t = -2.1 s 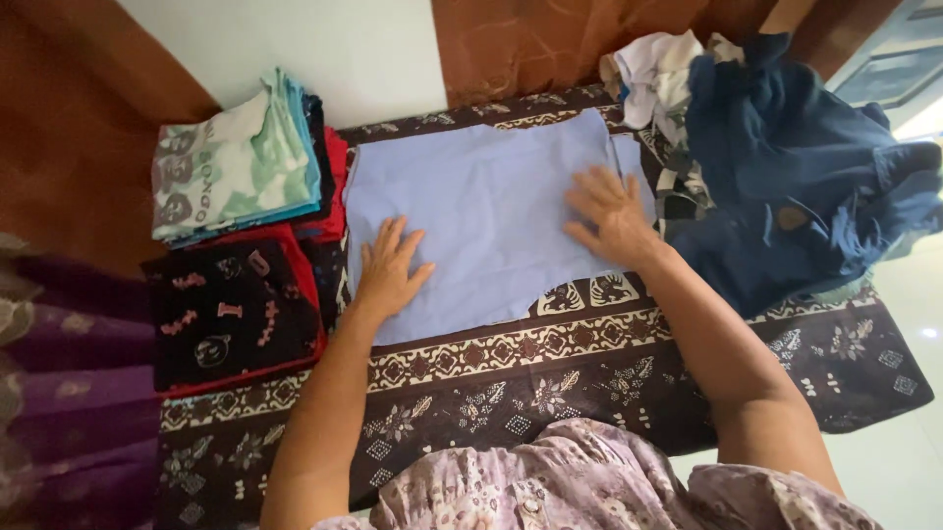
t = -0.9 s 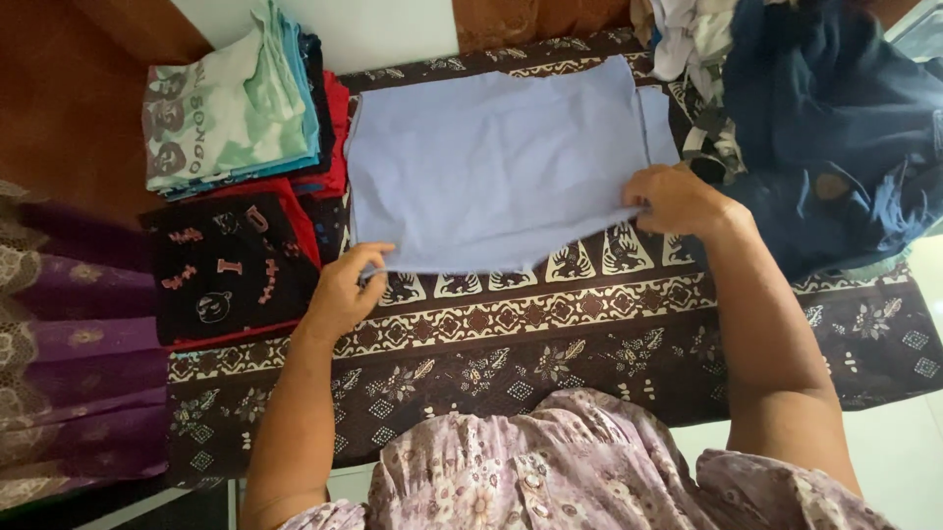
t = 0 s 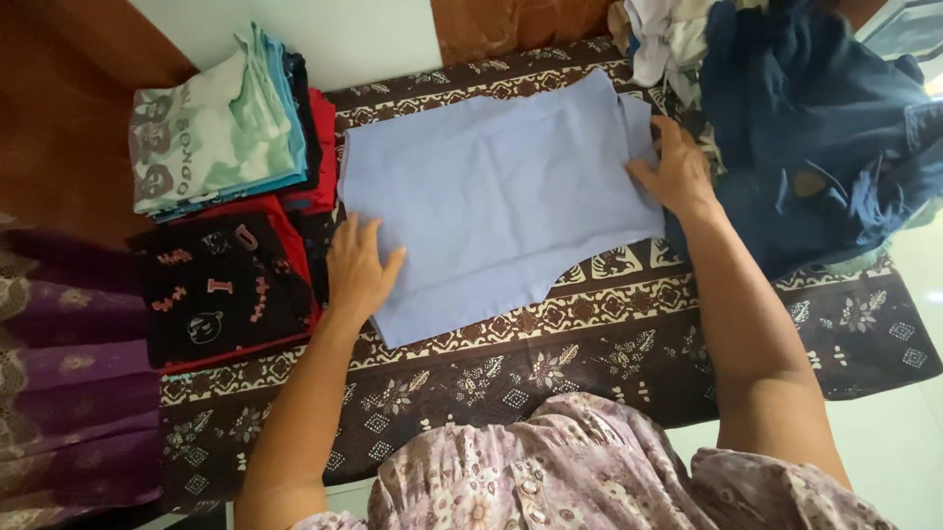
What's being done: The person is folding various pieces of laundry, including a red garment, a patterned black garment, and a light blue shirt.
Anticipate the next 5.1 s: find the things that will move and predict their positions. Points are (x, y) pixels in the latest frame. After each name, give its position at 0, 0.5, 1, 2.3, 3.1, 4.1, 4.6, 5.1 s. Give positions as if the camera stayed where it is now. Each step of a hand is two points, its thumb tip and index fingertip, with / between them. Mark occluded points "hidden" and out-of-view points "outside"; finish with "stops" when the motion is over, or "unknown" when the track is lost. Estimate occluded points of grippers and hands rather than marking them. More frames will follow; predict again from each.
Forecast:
left hand: (401, 251)/(373, 218) (381, 167)/(357, 149) (367, 132)/(355, 100) (369, 202)/(352, 194) (360, 207)/(348, 210) (359, 204)/(345, 211) (355, 205)/(345, 209) (444, 227)/(422, 185)
right hand: (632, 162)/(655, 117) (629, 92)/(633, 68) (628, 98)/(640, 84) (654, 144)/(662, 142) (655, 137)/(658, 124) (652, 141)/(656, 138) (652, 141)/(655, 141) (574, 179)/(590, 134)

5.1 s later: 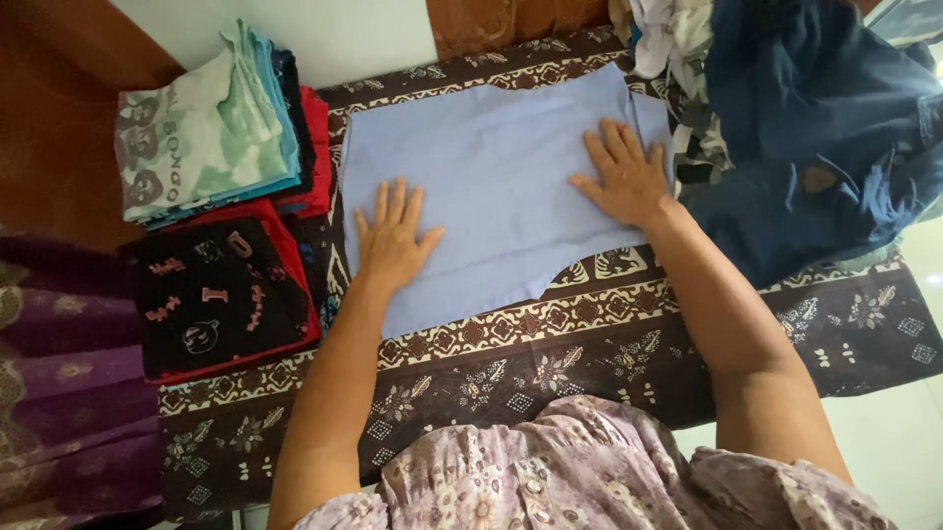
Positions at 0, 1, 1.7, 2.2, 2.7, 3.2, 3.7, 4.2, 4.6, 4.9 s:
light blue shirt: (498, 197) (498, 197) (498, 197) (498, 197) (498, 197) (494, 188) (497, 178) (500, 177) (499, 179) (506, 186)
left hand: (443, 231)/(420, 189) (438, 172)/(411, 134) (473, 221)/(450, 173) (462, 257)/(442, 200) (400, 347)/(405, 292) (372, 305)/(373, 303) (376, 276)/(354, 238) (377, 274)/(361, 250) (378, 282)/(378, 275) (370, 288)/(369, 287)
right hand: (574, 182)/(591, 135) (516, 153)/(530, 109) (505, 195)/(514, 144) (544, 207)/(554, 153) (627, 230)/(616, 207) (659, 238)/(639, 218) (642, 222)/(643, 190) (646, 206)/(644, 185) (648, 198)/(662, 182) (655, 202)/(661, 190)

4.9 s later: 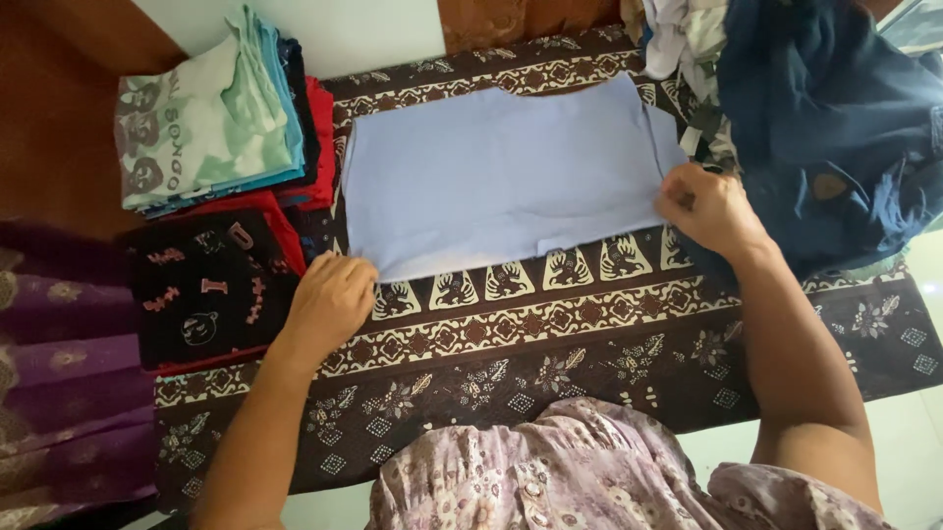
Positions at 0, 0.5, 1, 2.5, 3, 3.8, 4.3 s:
light blue shirt: (510, 180) (508, 199) stops
left hand: (370, 281)/(369, 279) (380, 273)/(375, 253) (392, 270)/(385, 243) (365, 193)/(348, 175) (437, 251)/(420, 207) (366, 215)/(341, 184) (365, 222)/(339, 196)
right hand: (662, 198)/(668, 186) (651, 227)/(646, 212) (655, 228)/(653, 218) (465, 239)/(462, 191) stops

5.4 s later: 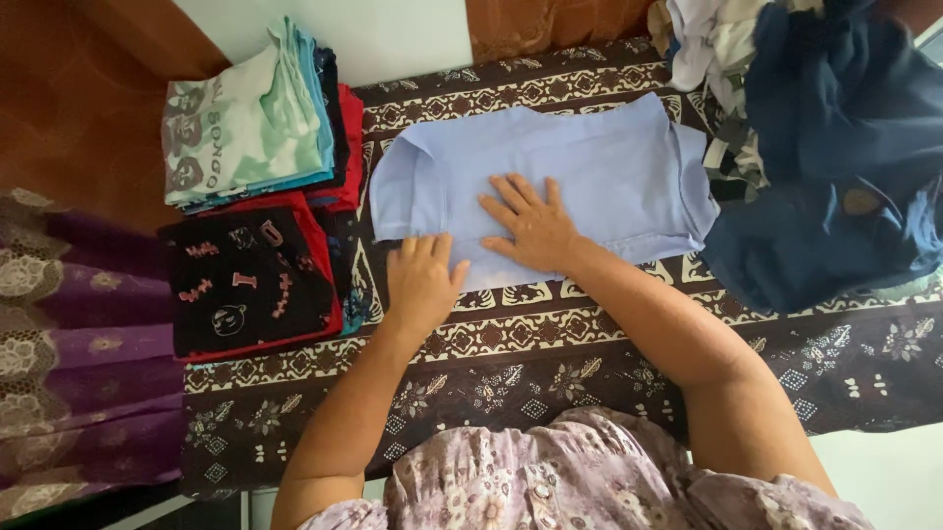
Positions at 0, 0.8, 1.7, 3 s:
left hand: (466, 263)/(449, 238) (402, 241)/(393, 224) (435, 242)/(404, 204) (375, 167)/(377, 158)
right hand: (485, 245)/(485, 196) (485, 244)/(484, 196) (499, 218)/(504, 174) (671, 124)/(660, 116)

